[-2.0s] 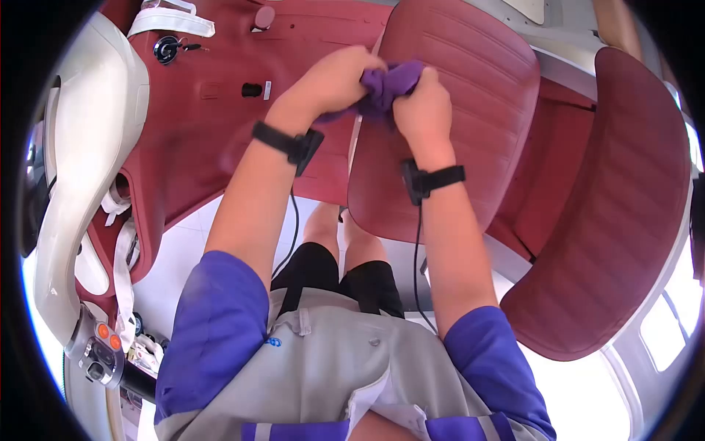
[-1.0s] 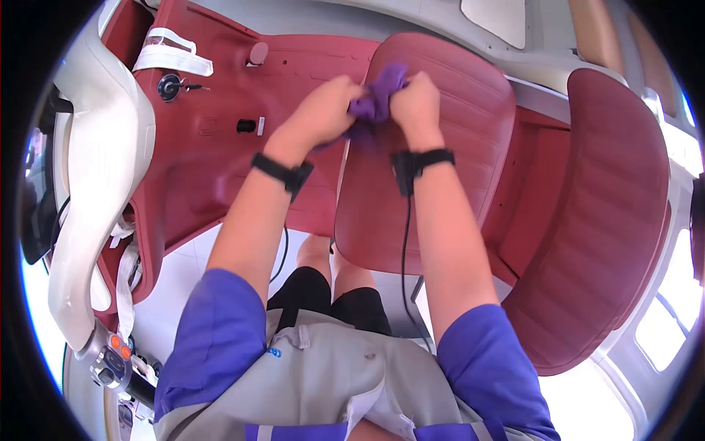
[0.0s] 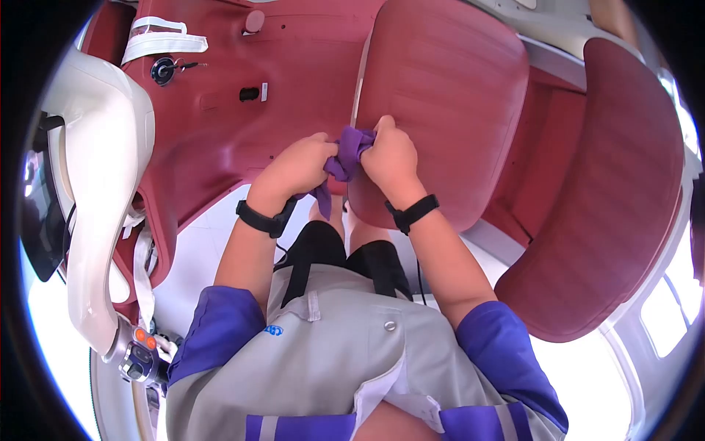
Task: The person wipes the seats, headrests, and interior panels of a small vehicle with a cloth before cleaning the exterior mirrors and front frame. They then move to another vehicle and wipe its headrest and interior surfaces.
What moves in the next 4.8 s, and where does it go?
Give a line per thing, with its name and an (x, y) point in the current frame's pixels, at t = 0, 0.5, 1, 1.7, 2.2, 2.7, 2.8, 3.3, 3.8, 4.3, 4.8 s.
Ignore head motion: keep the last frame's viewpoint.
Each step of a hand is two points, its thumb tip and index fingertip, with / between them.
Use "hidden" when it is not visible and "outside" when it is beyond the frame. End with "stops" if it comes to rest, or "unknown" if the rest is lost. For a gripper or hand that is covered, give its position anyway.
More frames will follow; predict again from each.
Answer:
purple cloth: (346, 154) (364, 149) (378, 204) (444, 220) (490, 216) (414, 209) (458, 211) (368, 198) (457, 229) (429, 224) (419, 226)
left hand: (322, 169)/(337, 157) (342, 171)/(358, 160) (357, 220)/(373, 203) (424, 241)/(446, 223) (458, 238)/(482, 226) (380, 235)/(405, 219) (422, 237)/(449, 225) (333, 216)/(351, 203) (424, 246)/(445, 235) (401, 245)/(421, 231) (400, 245)/(405, 235)
right hand: (373, 142)/(382, 131) (387, 144)/(397, 130) (399, 198)/(402, 188) (459, 204)/(459, 193) (503, 208)/(508, 199) (443, 203)/(444, 191) (478, 206)/(481, 193) (395, 198)/(400, 190) (475, 232)/(479, 224) (448, 225)/(453, 217) (433, 229)/(441, 217)

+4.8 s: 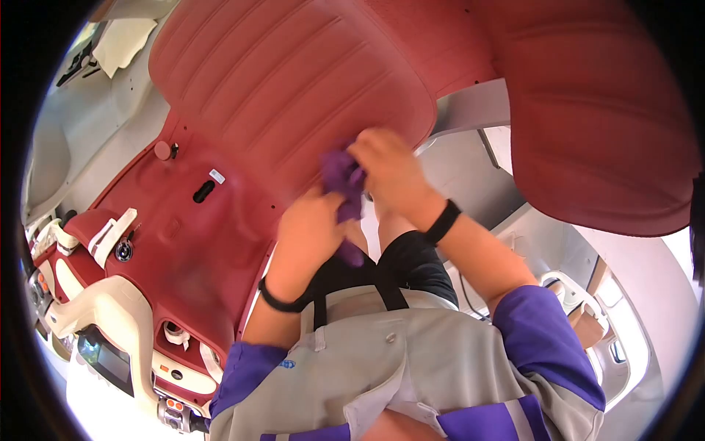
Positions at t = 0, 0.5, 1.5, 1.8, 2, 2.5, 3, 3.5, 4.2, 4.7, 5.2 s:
purple cloth: (344, 182) (373, 96) (355, 187) (413, 120) (418, 123) (408, 105) (347, 204) (441, 295) (663, 244) hidden (688, 258)
left hand: (343, 218)/(342, 204) (357, 156)/(362, 123) (337, 221)/(352, 190) (389, 158)/(411, 120) (413, 165)/(419, 132) (403, 151)/(406, 116) (328, 235)/(336, 218) (413, 313)/(435, 304) (627, 261)/(672, 261) unknown
right hand: (369, 169)/(352, 152) (408, 83)/(394, 57) (374, 200)/(366, 177) (429, 126)/(428, 106) (432, 133)/(430, 113) (418, 120)/(421, 97) (366, 209)/(363, 196) (472, 274)/(476, 262) (666, 242)/(682, 212) unknown

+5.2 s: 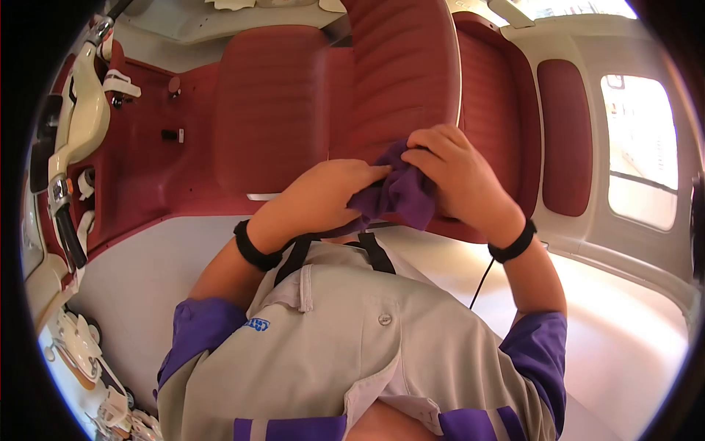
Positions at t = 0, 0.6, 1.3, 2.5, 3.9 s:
purple cloth: (397, 190) (348, 214) (331, 215) (319, 164) (348, 144)
left hand: (361, 203)/(390, 165) (316, 211)/(338, 188) (300, 203)/(323, 189) (312, 166)/(333, 155) (332, 148)/(353, 126)
right hand: (426, 179)/(412, 156) (394, 217)/(375, 207) (376, 225)/(360, 217) (341, 176)/(349, 166) (366, 148)/(367, 137)

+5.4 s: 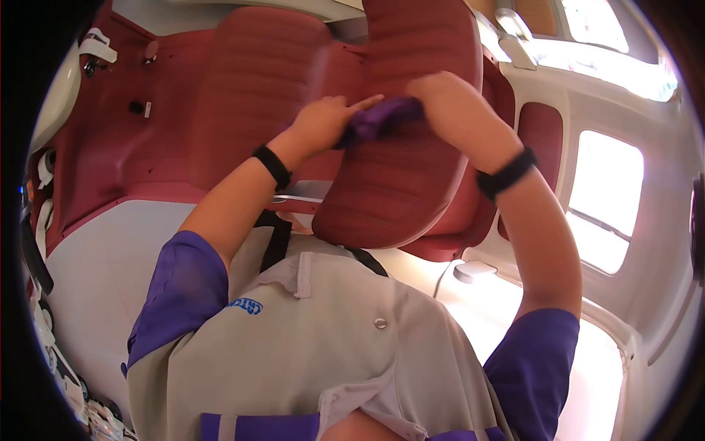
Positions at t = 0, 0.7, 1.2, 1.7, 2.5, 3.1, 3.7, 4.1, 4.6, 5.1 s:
purple cloth: (380, 119) (378, 174) (326, 184) (445, 218) (439, 203) (440, 199) (439, 153) (442, 197) (400, 224) (465, 211)
left hand: (347, 122)/(378, 96) (336, 163)/(374, 156) (301, 178)/(331, 168) (433, 241)/(473, 215) (444, 236)/(449, 227) (445, 225)/(448, 218) (453, 191)/(454, 183) (447, 231)/(453, 222) (406, 263)/(419, 257) (468, 233)/(470, 215)
right hand: (424, 99)/(414, 96) (419, 189)/(414, 179) (346, 203)/(354, 187) (441, 220)/(457, 213) (411, 211)/(411, 203) (419, 202)/(421, 185) (404, 156)/(423, 126) (409, 211)/(418, 185) (357, 234)/(362, 225) (461, 196)/(468, 187)

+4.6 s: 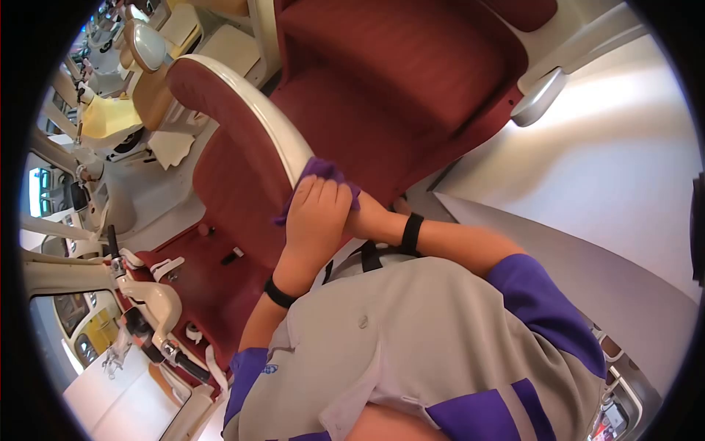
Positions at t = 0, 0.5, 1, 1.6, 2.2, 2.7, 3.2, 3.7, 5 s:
purple cloth: (325, 179) (391, 82) (415, 112) (421, 75) (468, 57) (456, 60) (452, 48) (447, 37) (408, 37)
left hand: (341, 207)/(345, 190) (410, 94)/(385, 82) (415, 121)/(411, 119) (421, 95)/(418, 87) (449, 67)/(453, 60) (444, 71)/(447, 67) (440, 62)/(441, 58) (429, 49)/(432, 46) (396, 54)/(397, 42)
right hand: (328, 212)/(323, 203) (379, 75)/(374, 63) (427, 103)/(421, 96) (433, 74)/(431, 66) (481, 57)/(480, 52) (459, 64)/(465, 54) (447, 55)/(461, 42) (443, 39)/(460, 29) (404, 41)/(424, 26)

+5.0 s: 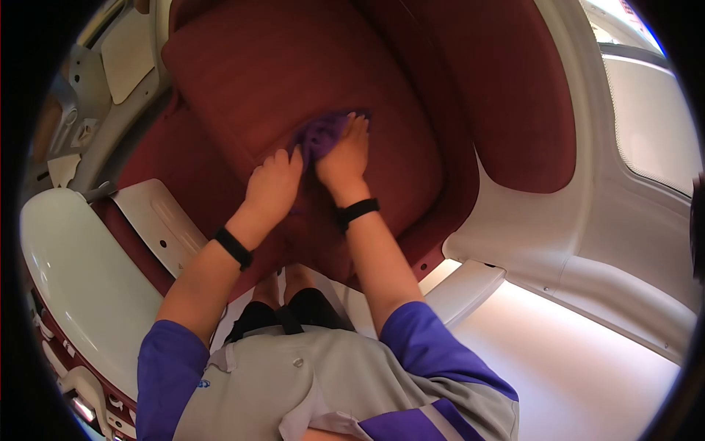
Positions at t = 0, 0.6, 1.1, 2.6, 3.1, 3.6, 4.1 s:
purple cloth: (321, 136) (330, 110) (250, 184) (252, 232) (503, 331) (466, 356) (480, 343)
left hand: (291, 171)/(299, 147) (306, 151)/(314, 126) (266, 210)/(261, 190) (253, 221)/(240, 208) (473, 329)/(496, 322) (450, 360)/(472, 347) (448, 354)/(461, 338)
right hand: (313, 140)/(356, 114) (339, 108)/(367, 75) (255, 188)/(256, 155) (267, 249)/(263, 230) (512, 341)/(527, 332) (454, 364)/(459, 349) (491, 350)/(492, 335)

